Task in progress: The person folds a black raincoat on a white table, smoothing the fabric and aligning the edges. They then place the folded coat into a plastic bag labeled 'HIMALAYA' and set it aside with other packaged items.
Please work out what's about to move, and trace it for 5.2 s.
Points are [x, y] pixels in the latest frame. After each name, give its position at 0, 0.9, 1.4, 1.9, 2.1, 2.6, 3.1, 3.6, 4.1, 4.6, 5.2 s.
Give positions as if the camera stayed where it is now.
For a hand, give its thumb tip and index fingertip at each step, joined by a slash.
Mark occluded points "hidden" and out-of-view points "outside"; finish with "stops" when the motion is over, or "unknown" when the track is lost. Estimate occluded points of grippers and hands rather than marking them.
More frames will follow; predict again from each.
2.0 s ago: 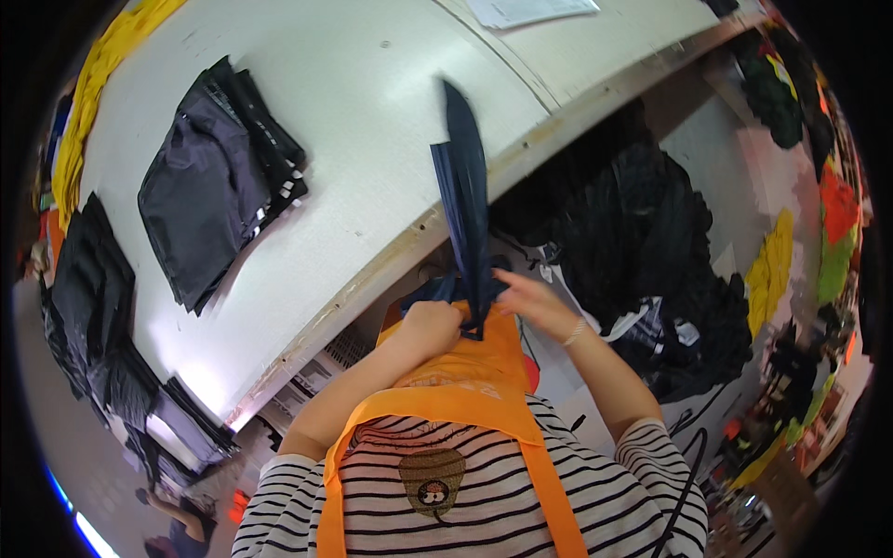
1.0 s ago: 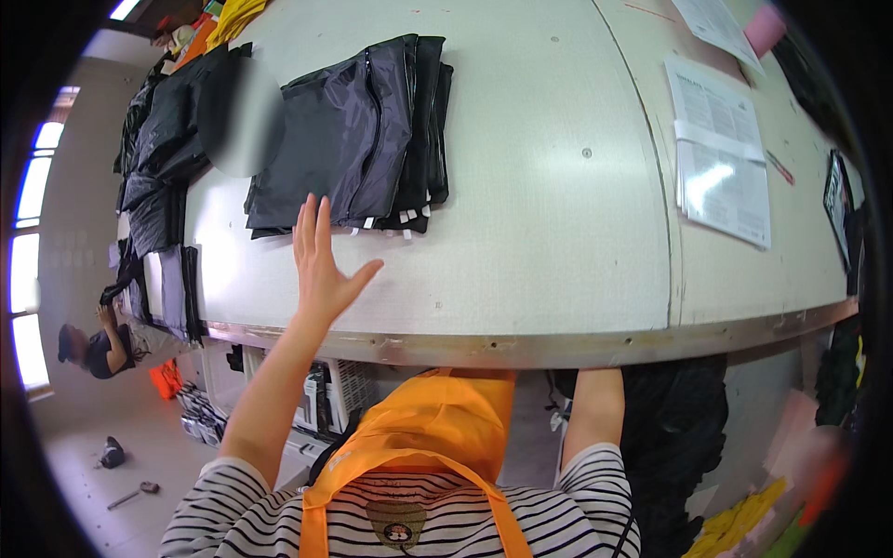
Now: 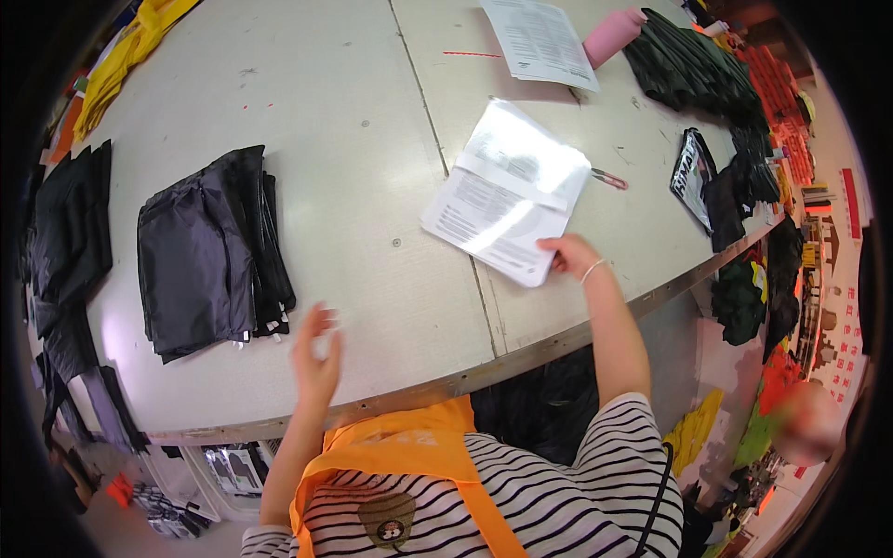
banded stack of printed sheets: [508, 191] [407, 252] [341, 284] stops
printed HIMALAYA insert sheet: hidden [422, 239] [469, 253] [428, 292] [325, 334] [269, 315] [260, 397] [276, 432] [277, 425] [327, 333] [249, 317]
black zippered pouch: [202, 255] [202, 255] [203, 252] [182, 296] [176, 308] [169, 316] [179, 304] [180, 308] [182, 304] [177, 321] [172, 328]
left hand: [337, 336]/[315, 302] [329, 250]/[323, 247] [252, 261]/[224, 250] [203, 315]/[200, 309] [200, 340]/[195, 330] [213, 347]/[209, 337] [204, 338]/[202, 331] [199, 334]/[197, 325] [203, 332]/[202, 323] [204, 344]/[200, 336] [212, 348]/[206, 337]
right hand: [537, 240]/[539, 248] [483, 275]/[492, 281] [540, 315]/[536, 311] [484, 359]/[478, 354] [423, 347]/[415, 338] [318, 326]/[318, 316] [338, 406]/[317, 401] [358, 470]/[342, 469] [362, 465]/[347, 463] [408, 366]/[403, 353] [267, 338]/[266, 328]

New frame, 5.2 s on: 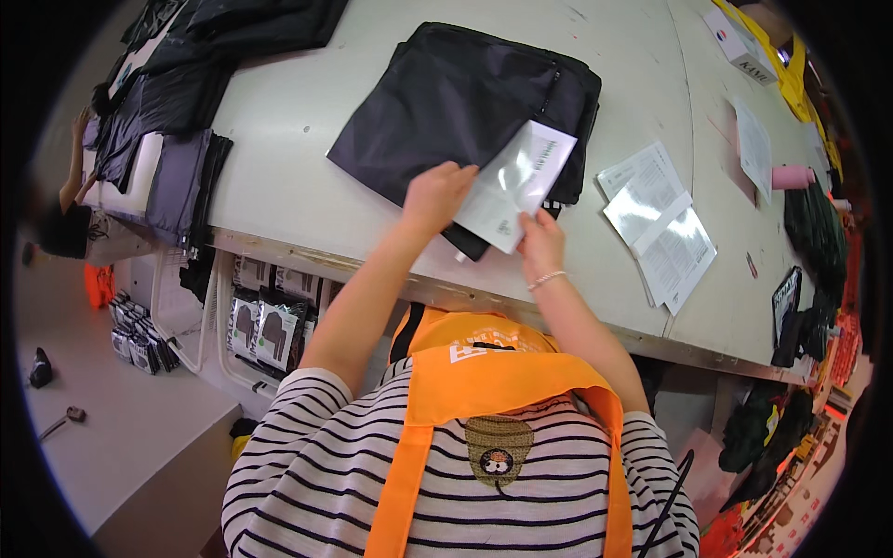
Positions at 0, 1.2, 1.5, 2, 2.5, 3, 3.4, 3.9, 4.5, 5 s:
printed HIMALAYA insert sheet: hidden hidden hidden [658, 226] [649, 226] [721, 293] [593, 211] [511, 172] [539, 161] hidden
black zippered pouch: [440, 133] [442, 145] [358, 186] [293, 179] [285, 182] stops
black zippered pouch: hidden hidden [483, 112] [483, 112] [483, 103] [486, 114] [484, 128] [464, 122] [476, 129] [490, 136]
left hand: [471, 181]/[475, 168] [457, 208]/[479, 174] [381, 226]/[387, 189] [294, 170]/[297, 151] [514, 158]/[492, 130] [496, 148]/[494, 142] [487, 177]/[489, 166] [485, 181]/[484, 174] [508, 191]/[528, 166] [441, 173]/[415, 170]
right hand: [522, 212]/[519, 204] [493, 185]/[516, 148] [535, 184]/[555, 161] [670, 246]/[682, 247] [673, 283]/[672, 290] [719, 356]/[716, 346] [660, 246]/[650, 242] [503, 172]/[499, 176] [556, 198]/[541, 184] [561, 205]/[574, 204]

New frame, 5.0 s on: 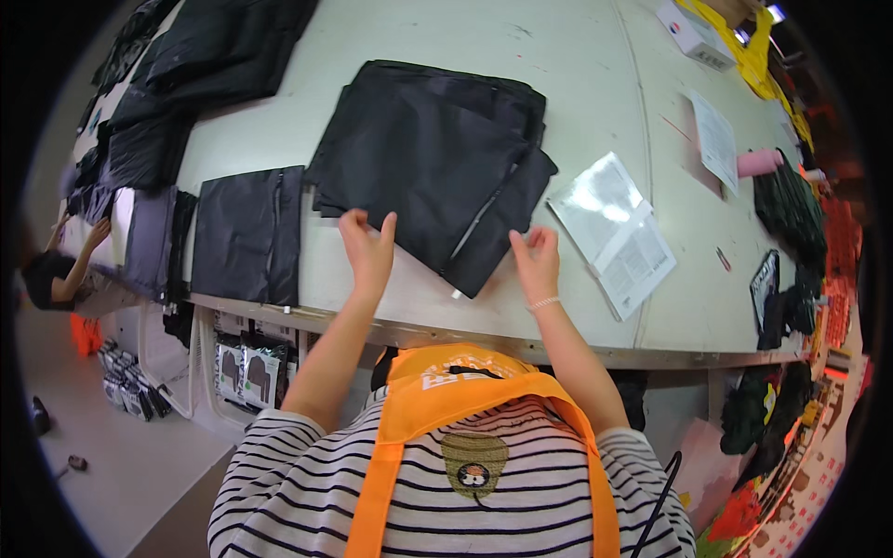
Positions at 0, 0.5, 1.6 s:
black zippered pouch: [433, 179] [284, 186] [256, 238]
black zippered pouch: hidden [451, 137] [420, 138]
left hand: [391, 217]/[367, 217] [276, 238]/[283, 261] [455, 177]/[441, 158]
right hand: [513, 235]/[527, 232] [535, 254]/[522, 256] [654, 321]/[653, 327]

